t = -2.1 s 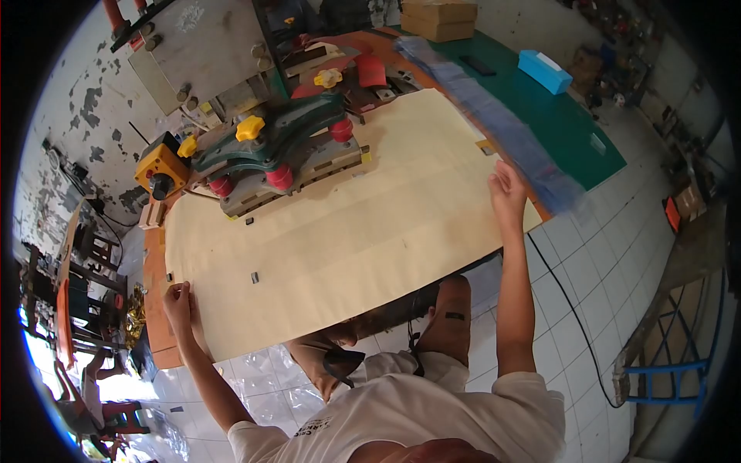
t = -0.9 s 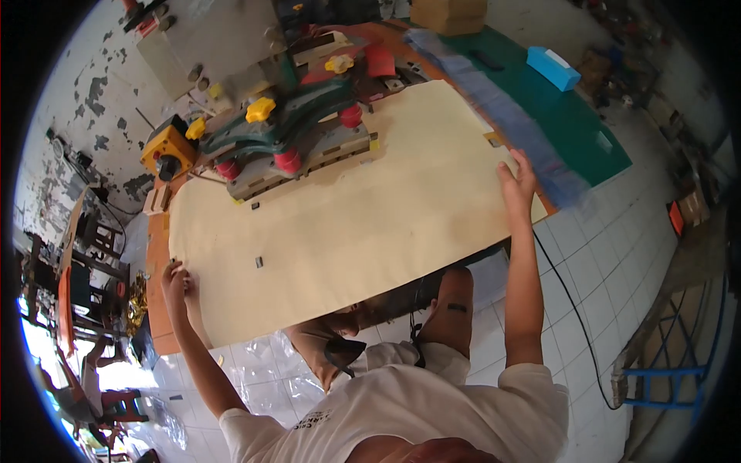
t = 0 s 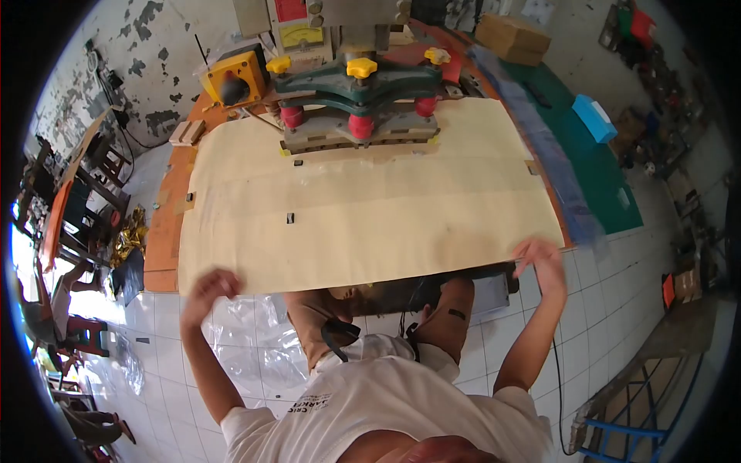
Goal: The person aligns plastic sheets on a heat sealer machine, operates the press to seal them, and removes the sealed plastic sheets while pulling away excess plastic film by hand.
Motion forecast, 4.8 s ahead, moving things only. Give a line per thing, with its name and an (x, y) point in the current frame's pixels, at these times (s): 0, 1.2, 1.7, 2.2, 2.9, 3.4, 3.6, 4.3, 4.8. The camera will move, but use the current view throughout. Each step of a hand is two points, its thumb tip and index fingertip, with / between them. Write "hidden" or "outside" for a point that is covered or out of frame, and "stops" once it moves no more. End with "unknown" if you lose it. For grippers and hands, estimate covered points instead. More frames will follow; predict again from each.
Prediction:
left hand: (225, 282)/(228, 280) (318, 349)/(317, 349) (314, 359)/(312, 359) (317, 357)/(315, 357) (236, 218)/(229, 201) (225, 209)/(213, 196) stops
right hand: (528, 249)/(520, 252) (386, 327)/(383, 330) (394, 329)/(386, 328) (390, 323)/(382, 321) (465, 207)/(465, 184) unknown

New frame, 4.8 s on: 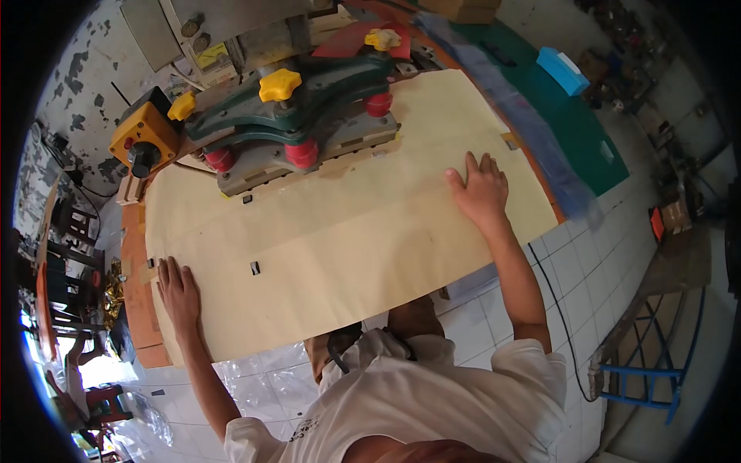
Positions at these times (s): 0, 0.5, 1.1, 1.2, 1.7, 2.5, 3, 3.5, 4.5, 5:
left hand: (183, 270)/(168, 259) (185, 268)/(168, 256) (184, 267)/(166, 259) (184, 268)/(165, 259) (180, 271)/(160, 263) (180, 272)/(161, 264) (180, 270)/(162, 263) (180, 265)/(160, 258) (179, 264)/(168, 251) (161, 277)/(157, 275)
right hand: (452, 173)/(472, 153) (465, 159)/(483, 143) (464, 161)/(484, 145) (464, 162)/(485, 144) (463, 161)/(482, 143) (462, 162)/(481, 144) (462, 162)/(480, 145) (466, 158)/(483, 142) (455, 163)/(469, 142) (494, 151)/(512, 137)

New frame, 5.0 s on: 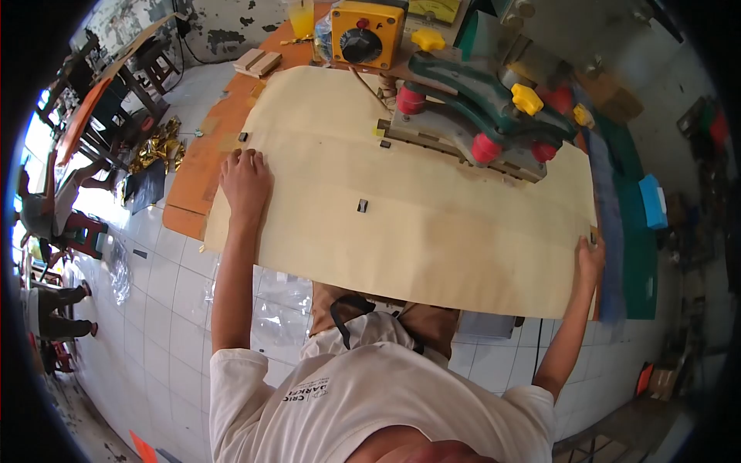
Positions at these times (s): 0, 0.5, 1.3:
left hand: (257, 156)/(252, 151) (252, 155)/(248, 151) (241, 155)/(242, 146)

